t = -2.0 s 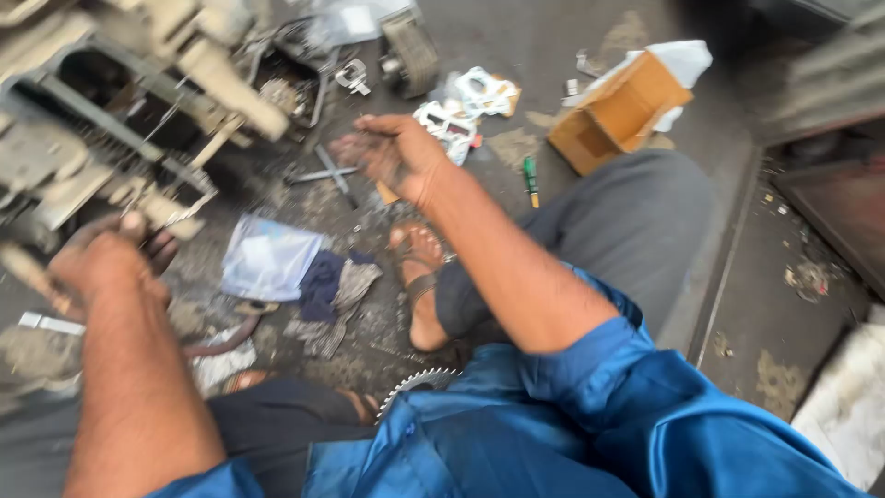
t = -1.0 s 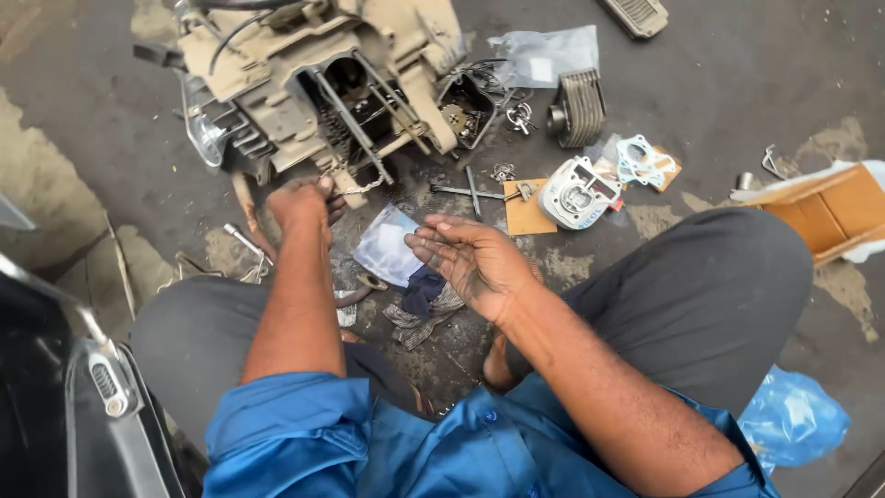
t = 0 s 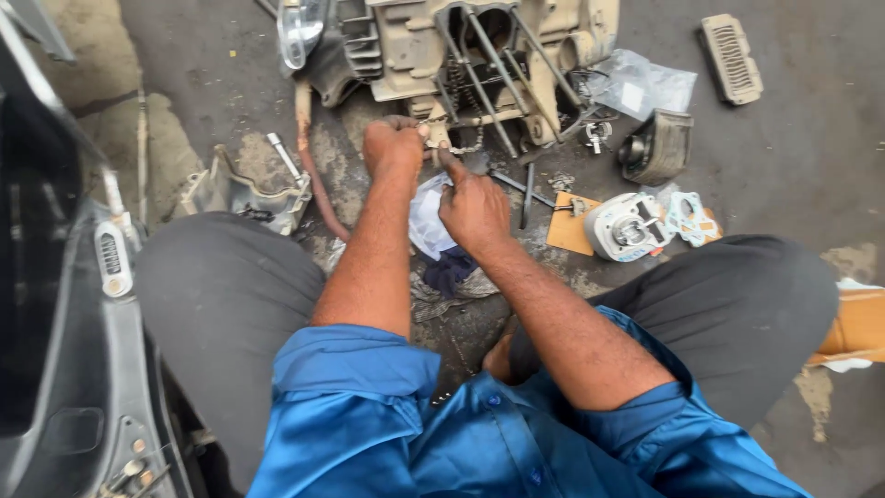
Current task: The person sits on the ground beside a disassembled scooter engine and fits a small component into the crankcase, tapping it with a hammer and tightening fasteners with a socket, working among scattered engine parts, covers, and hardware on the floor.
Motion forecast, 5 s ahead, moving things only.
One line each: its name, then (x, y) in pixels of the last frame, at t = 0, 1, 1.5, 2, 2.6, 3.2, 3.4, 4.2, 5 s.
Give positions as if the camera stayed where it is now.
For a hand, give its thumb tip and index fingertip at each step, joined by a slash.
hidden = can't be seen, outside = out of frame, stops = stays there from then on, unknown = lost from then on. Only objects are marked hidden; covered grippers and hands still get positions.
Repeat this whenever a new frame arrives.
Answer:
metal timing chain: (463, 148) (454, 134) (462, 132) (444, 128) (442, 114) (455, 136) (477, 142) (457, 107) (460, 138)
steel socket extension bar: (286, 159) (286, 159) (286, 159) (273, 128) (255, 87) (419, 236) stops
small steel socket: (274, 140) (274, 140) (274, 140) (263, 110) (248, 71) (211, 93) (257, 121) (378, 195) (423, 301)
left hand: (423, 128)/(420, 124) (420, 120)/(410, 119) (411, 118)/(409, 105) (283, 158)/(268, 154) (264, 102)/(269, 106) (401, 180)/(382, 187) (237, 108)/(226, 100) (389, 188)/(365, 198) (435, 126)/(416, 125)
right hand: (450, 192)/(442, 149) (437, 136)/(455, 136) (448, 133)/(462, 136) (443, 148)/(461, 148) (441, 138)/(455, 140) (460, 156)/(475, 155) (479, 166)/(493, 167) (455, 134)/(471, 134) (463, 141)/(465, 147)

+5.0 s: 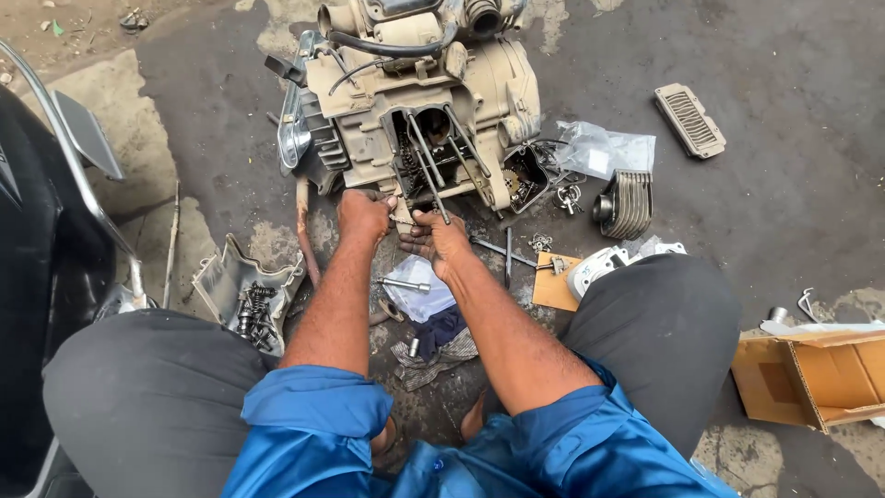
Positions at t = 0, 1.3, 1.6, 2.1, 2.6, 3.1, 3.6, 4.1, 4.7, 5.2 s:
metal timing chain: (415, 210) (419, 229) (417, 228) hidden hidden (387, 238) (392, 234) (383, 239) (382, 242) (399, 241)
left hand: (394, 202)/(381, 202) (390, 208)/(384, 209) (387, 210)/(384, 212) (351, 224)/(346, 221) (357, 219)/(359, 220) (366, 222)/(357, 227) (365, 216)/(361, 223) (372, 219)/(362, 225) stops
right hand: (415, 212)/(419, 217) (423, 303)/(425, 301) (435, 234)/(427, 237) (383, 234)/(388, 242) unknown

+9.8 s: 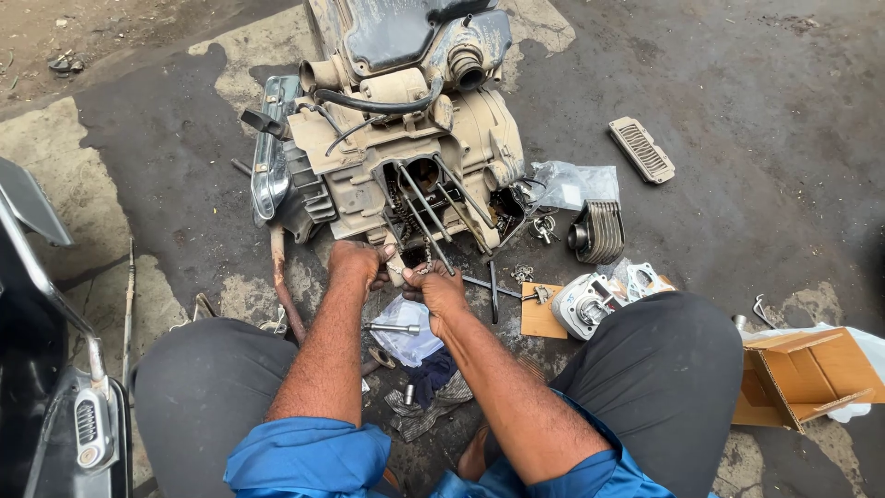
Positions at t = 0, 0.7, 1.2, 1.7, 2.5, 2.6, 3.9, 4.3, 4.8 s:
left hand: (389, 249)/(383, 258) (382, 250)/(375, 256) (387, 247)/(378, 255) (383, 247)/(373, 253) (381, 247)/(372, 254) (381, 247)/(373, 254) (384, 249)/(377, 255) (387, 252)/(377, 245) (365, 259)/(360, 259)
right hand: (404, 270)/(415, 272) (462, 239)/(463, 238) (586, 190)/(580, 188) (414, 328)/(408, 263) (415, 323)/(407, 266) (408, 309)/(417, 252) (391, 271)/(400, 274) (395, 270)/(407, 273) (384, 273)/(390, 273)

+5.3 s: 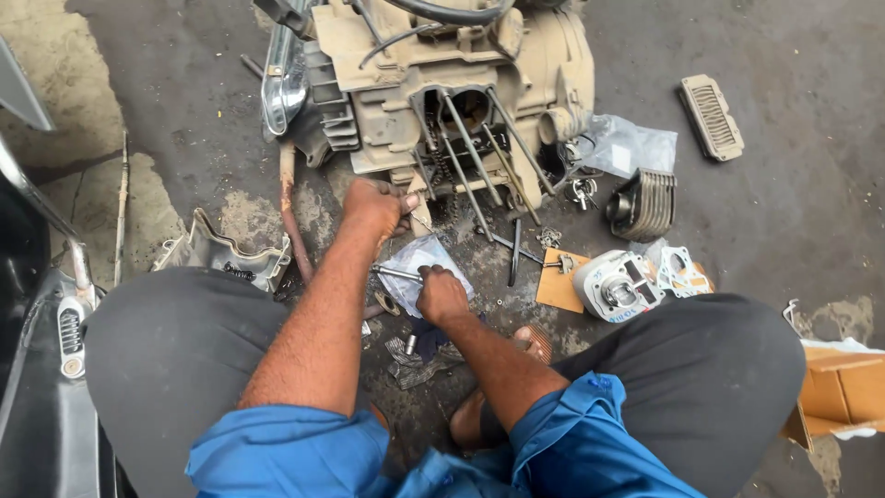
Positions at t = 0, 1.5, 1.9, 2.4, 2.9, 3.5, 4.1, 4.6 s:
metal timing chain: (440, 225) (440, 164) (440, 158) stops
steel socket extension bar: (400, 273) (416, 228) (417, 217) (432, 219) (423, 214) (425, 215) (430, 213) (440, 213)
left hand: (418, 198)/(409, 199) (414, 193)/(394, 185) stops
right hand: (429, 292)/(425, 271) (421, 231)/(422, 213) (416, 223)/(421, 195) (432, 226)/(439, 181) (427, 222)/(426, 181) (427, 223)/(438, 184) (418, 223)/(427, 216) (420, 226)/(425, 218)

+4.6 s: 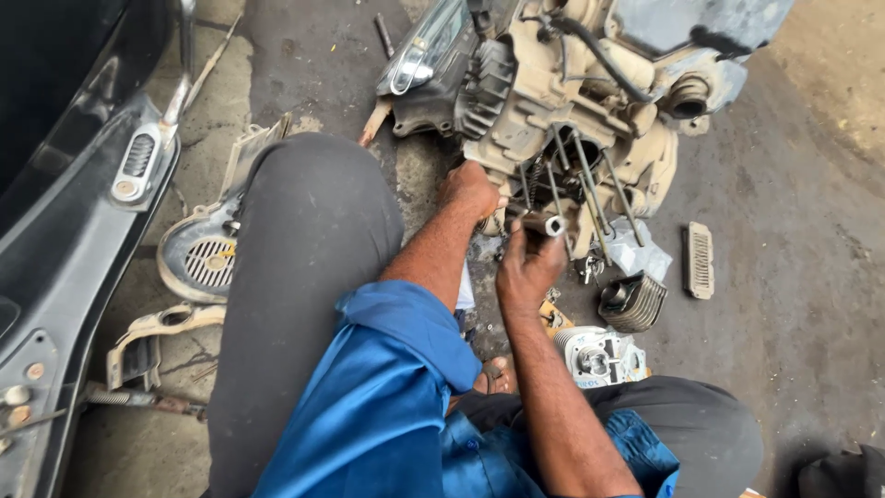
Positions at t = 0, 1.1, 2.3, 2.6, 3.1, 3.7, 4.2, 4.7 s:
metal timing chain: (530, 180) (495, 237) (490, 235) (492, 239) (525, 193) (526, 182) stops
steel socket extension bar: (538, 221) (498, 286) (500, 273) (519, 271) (537, 220) (535, 214) (529, 219) (540, 231)
left hand: (500, 197)/(480, 181) (485, 203)/(477, 202) (495, 206)/(482, 205) (495, 206)/(482, 205) (494, 199)/(472, 182) stops
right hand: (514, 223)/(523, 219) (505, 265)/(503, 262) (505, 244)/(504, 250) (508, 260)/(515, 257) (539, 223)/(560, 197) (535, 216)/(559, 191) (532, 219)/(547, 199) (533, 223)/(547, 212)

